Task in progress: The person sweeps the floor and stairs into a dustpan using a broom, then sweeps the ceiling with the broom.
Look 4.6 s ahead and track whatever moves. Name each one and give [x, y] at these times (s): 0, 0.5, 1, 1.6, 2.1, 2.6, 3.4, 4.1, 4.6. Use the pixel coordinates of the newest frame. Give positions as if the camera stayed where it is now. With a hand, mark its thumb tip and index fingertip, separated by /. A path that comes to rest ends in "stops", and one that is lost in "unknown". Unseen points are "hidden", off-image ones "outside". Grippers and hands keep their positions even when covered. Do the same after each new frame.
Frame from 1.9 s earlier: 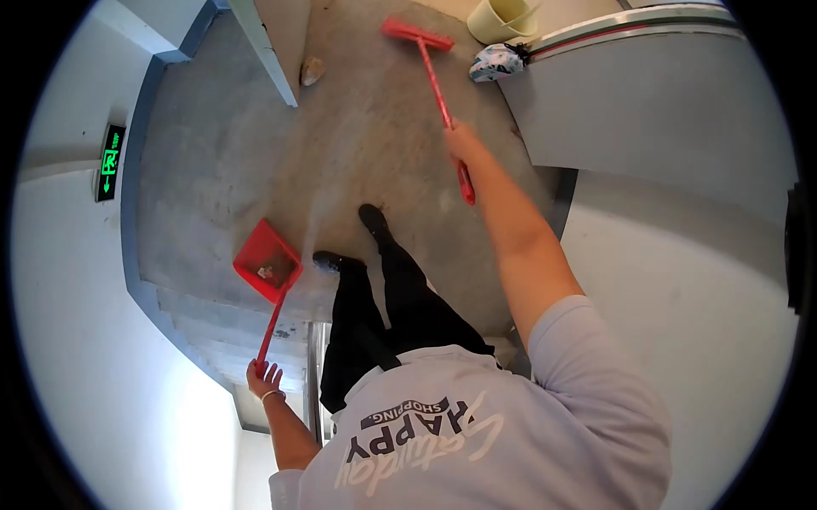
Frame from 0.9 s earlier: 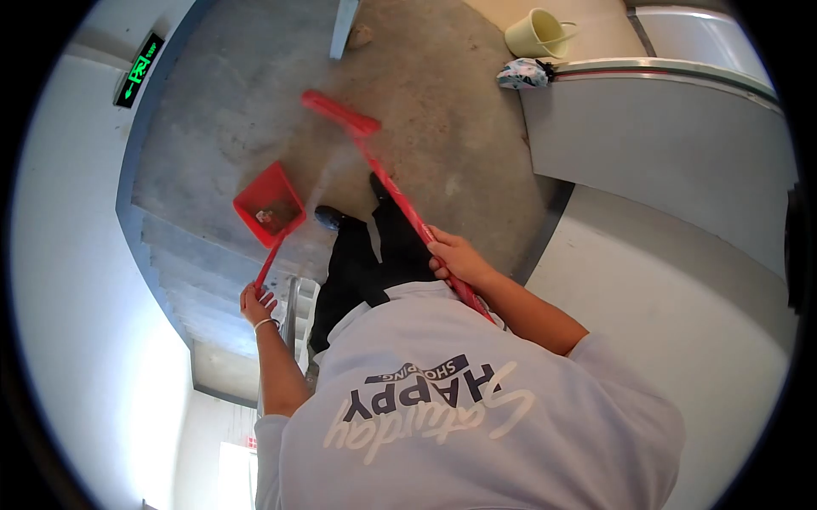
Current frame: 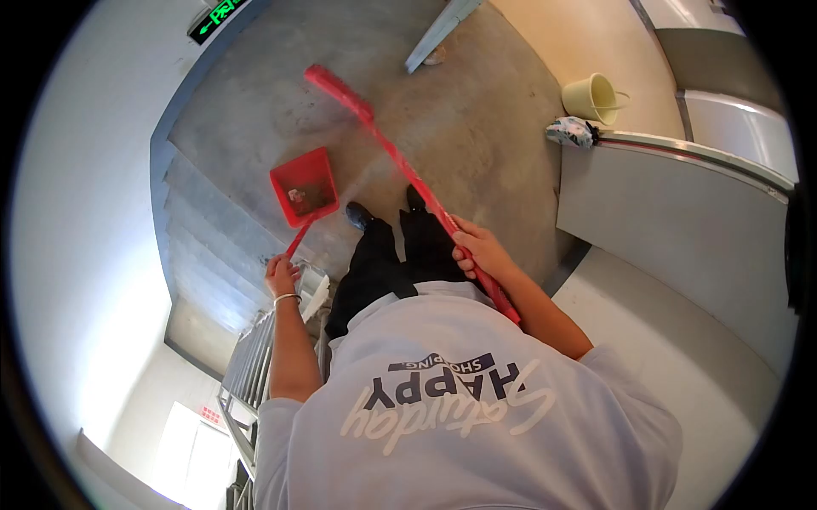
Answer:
red broom: [402, 163] [401, 162] [399, 62] [385, 146] [344, 97] [370, 135] [325, 141] [306, 182] [336, 118]
red long-handled dustpan: [305, 189] [315, 180] [330, 166] [326, 171] [328, 177] [327, 181] [320, 203] [332, 221] [338, 224]
left hand: [283, 257]/[284, 254] [285, 255]/[287, 251] [306, 247]/[307, 240] [312, 244]/[312, 238] [326, 254]/[325, 248] [335, 262]/[333, 256] [341, 272]/[339, 268] [378, 296]/[373, 293] [374, 298]/[369, 293]
right hand: [457, 237]/[450, 216] [472, 219]/[460, 205] [445, 102]/[438, 88] [505, 166]/[484, 156] [413, 115]/[400, 102] [504, 143]/[485, 134] [445, 123]/[423, 111] [395, 141]/[375, 139] [474, 103]/[452, 88]

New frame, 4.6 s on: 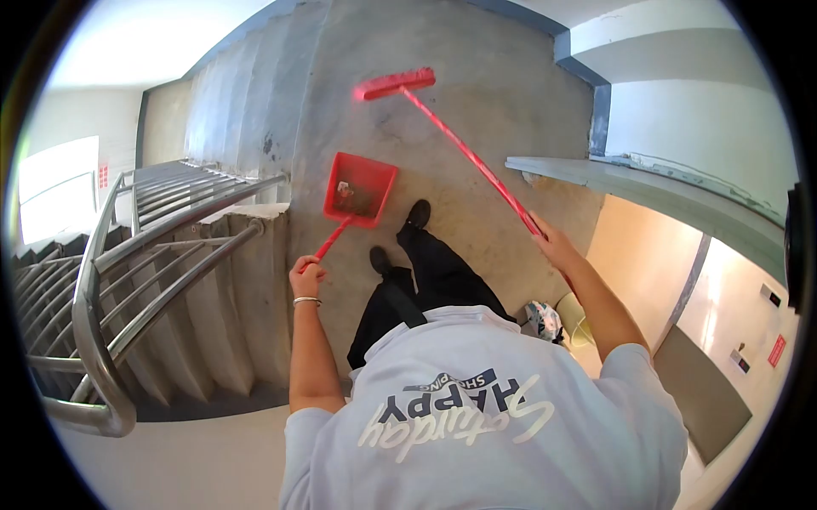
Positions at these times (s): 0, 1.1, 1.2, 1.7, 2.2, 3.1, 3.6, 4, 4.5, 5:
red broom: [453, 138] [478, 195] [463, 213] [413, 271] [396, 302] [385, 245] [442, 293] [432, 356] [433, 378] [448, 326]
red long-handled dustpan: [359, 193] [351, 231] [349, 238] [346, 245] [341, 263] [374, 305] [375, 320] [377, 336] [377, 346] [366, 376]
left hand: [316, 266]/[317, 259] [302, 268]/[304, 266] [303, 269]/[306, 268] [301, 280]/[304, 278] [300, 300]/[301, 296] [358, 376]/[355, 372] [363, 371]/[364, 370] [371, 371]/[371, 371] [365, 366]/[365, 365] [381, 446]/[380, 440]
right hand: [533, 241]/[532, 216] [485, 255]/[493, 237] [475, 281]/[482, 262] [456, 352]/[460, 325] [447, 361]/[446, 335] [465, 272]/[452, 255] [502, 339]/[495, 315] [507, 381]/[494, 364] [493, 399]/[483, 382] [489, 348]/[484, 332]

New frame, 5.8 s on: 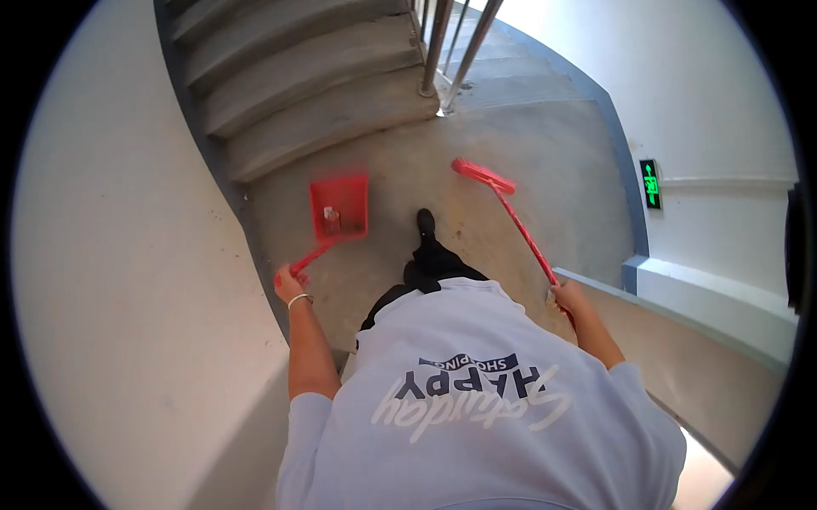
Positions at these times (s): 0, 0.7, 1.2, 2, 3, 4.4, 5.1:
red broom: [514, 218] [343, 131] [295, 80] [266, 97] [224, 83] [233, 73] [239, 92]
red long-handled dustpan: [340, 212] [294, 229] [266, 164] [244, 184] [235, 195] [229, 182] [233, 183]
left hand: [285, 265]/[290, 266] [258, 302]/[268, 304] [220, 240]/[229, 242] [215, 241]/[221, 244] [225, 251]/[230, 253] [223, 240]/[230, 240] [223, 242]/[228, 243]
right hand: [553, 288]/[557, 296] [451, 157]/[461, 156] [351, 74]/[340, 70] [332, 73]/[319, 71] [270, 33]/[262, 37] [294, 13]/[289, 17] [292, 52]/[287, 53]

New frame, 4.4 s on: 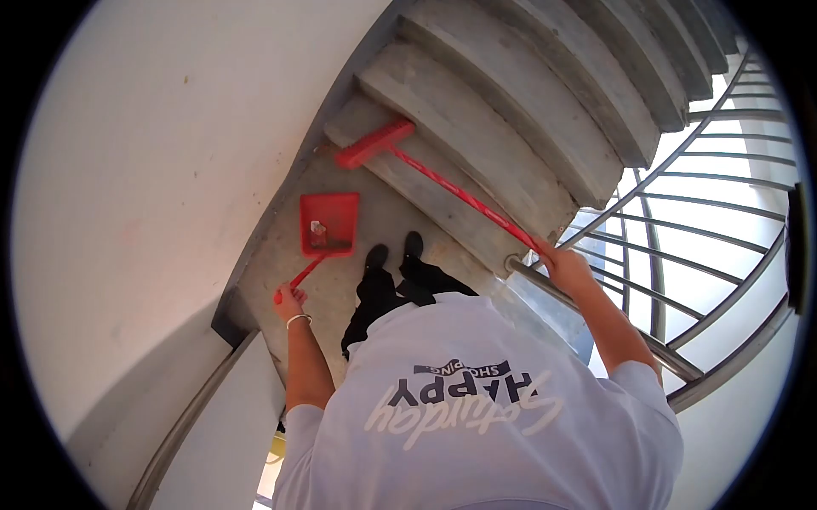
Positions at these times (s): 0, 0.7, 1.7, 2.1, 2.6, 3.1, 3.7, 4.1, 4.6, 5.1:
red broom: [447, 185] [428, 215] [480, 295] [498, 329] [511, 354] [515, 357] [525, 387] [523, 389] [520, 423] [514, 443]
red long-handled dustpan: [329, 227] [332, 236] [341, 246] [364, 260] [399, 287] [403, 308] [424, 346] [425, 351] [485, 377] [498, 354]
left hand: [284, 282]/[288, 284] [282, 281]/[284, 284] [280, 274]/[282, 273] [299, 267]/[298, 266] [326, 291]/[324, 290] [338, 307]/[334, 300] [357, 353]/[351, 341] [376, 357]/[370, 346] [462, 394]/[455, 391] [489, 375]/[484, 373]
right hand: [543, 255]/[537, 237] [496, 278]/[493, 260] [521, 376]/[524, 359] [514, 393]/[518, 380] [501, 415]/[507, 405] [491, 417]/[499, 407] [499, 453]/[508, 440] [487, 454]/[498, 441] [485, 498]/[496, 483] outside/[500, 497]

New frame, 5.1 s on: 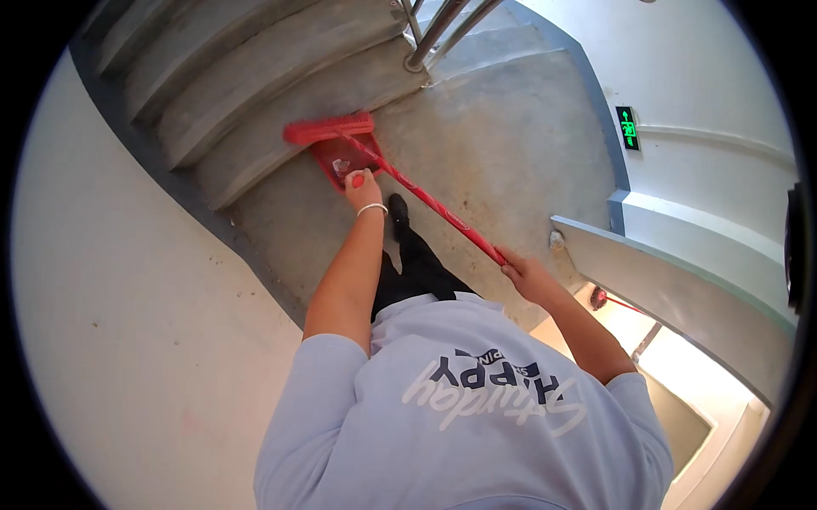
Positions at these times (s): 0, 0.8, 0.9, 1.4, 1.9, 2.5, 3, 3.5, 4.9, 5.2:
red broom: [415, 190] [383, 161] [373, 178] [387, 131] [393, 126] [388, 145] [374, 156] [345, 238] [319, 138] [303, 125]
red long-handled dustpan: [346, 156] [330, 172] [327, 173] [319, 185] [318, 186] [317, 186] [316, 188] [311, 195] [199, 223] [183, 219]
left hand: [365, 169]/[363, 172] [343, 186]/[340, 189] [339, 187]/[336, 191] [319, 208]/[318, 208] [324, 209]/[324, 212] [325, 218]/[324, 219] [326, 218]/[325, 219] [314, 221]/[313, 220] [184, 263]/[185, 258] [167, 255]/[169, 251]
right hand: [504, 269]/[499, 244] [438, 252]/[443, 229] [433, 258]/[435, 237] [440, 188]/[444, 172] [459, 175]/[459, 159] [463, 209]/[462, 191] [442, 225]/[442, 204] [420, 306]/[421, 292] [403, 211]/[413, 211] [386, 198]/[399, 201]

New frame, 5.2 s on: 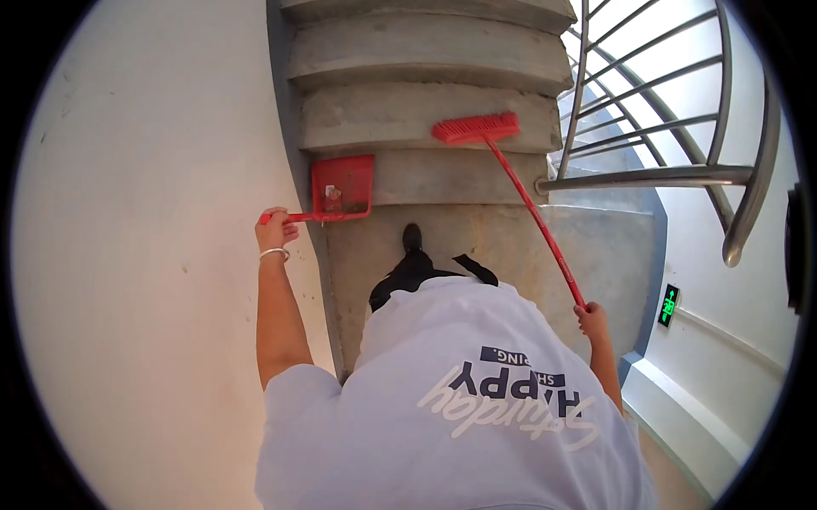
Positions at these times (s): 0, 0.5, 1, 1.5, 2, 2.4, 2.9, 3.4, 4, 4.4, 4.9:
red broom: [527, 200] [512, 185] [503, 204] [474, 128] [518, 87] outside outside hidden hidden hidden hidden
red long-handled dustpan: [341, 190] [324, 177] [331, 188] [331, 188] [331, 188] [331, 188] hidden hidden hidden hidden hidden
left hand: [283, 213]/[285, 210] [279, 210]/[278, 208] [345, 231]/[344, 234] [513, 197]/[525, 183] [478, 92]/[463, 89] [449, 29]/[435, 26] outside outside outside unknown
right hand: [578, 308]/[582, 315] [579, 268]/[588, 277] [550, 268]/[556, 269] [571, 267]/[573, 265] [693, 168]/[691, 167] unknown

